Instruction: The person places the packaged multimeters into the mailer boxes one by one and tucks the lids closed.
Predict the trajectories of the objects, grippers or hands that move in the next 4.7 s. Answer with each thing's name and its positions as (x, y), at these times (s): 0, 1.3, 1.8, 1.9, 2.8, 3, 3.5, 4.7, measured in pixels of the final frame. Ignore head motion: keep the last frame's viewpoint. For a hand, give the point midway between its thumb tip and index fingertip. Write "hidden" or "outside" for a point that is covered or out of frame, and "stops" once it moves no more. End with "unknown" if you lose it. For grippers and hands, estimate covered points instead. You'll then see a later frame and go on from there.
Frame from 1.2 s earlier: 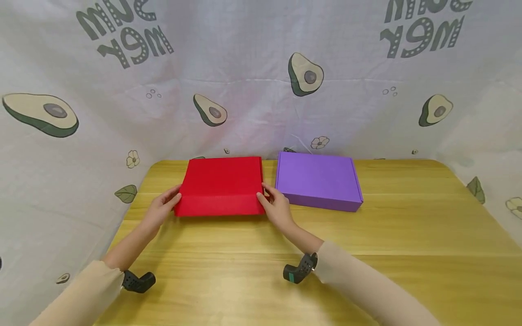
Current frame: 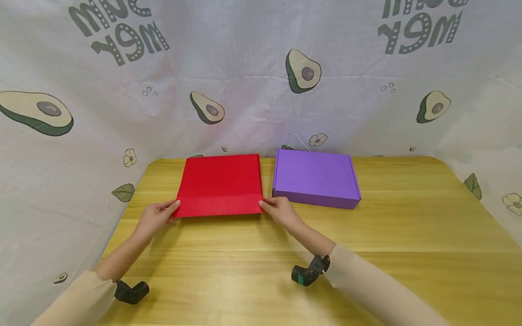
left hand: (186, 203) (193, 185) stops
right hand: (271, 203) (261, 194) (263, 195) (263, 195) (265, 197) (264, 197) (265, 198) (268, 185)

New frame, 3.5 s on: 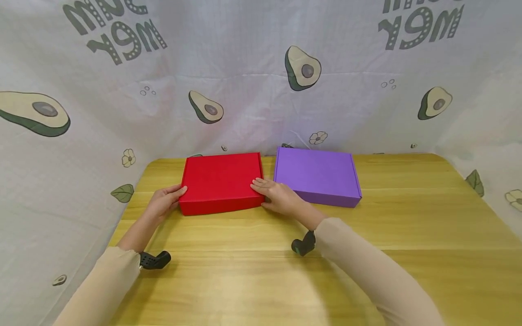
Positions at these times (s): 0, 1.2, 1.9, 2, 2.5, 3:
left hand: (192, 186) (190, 186) (194, 203) stops
right hand: (265, 197) (268, 184) stops

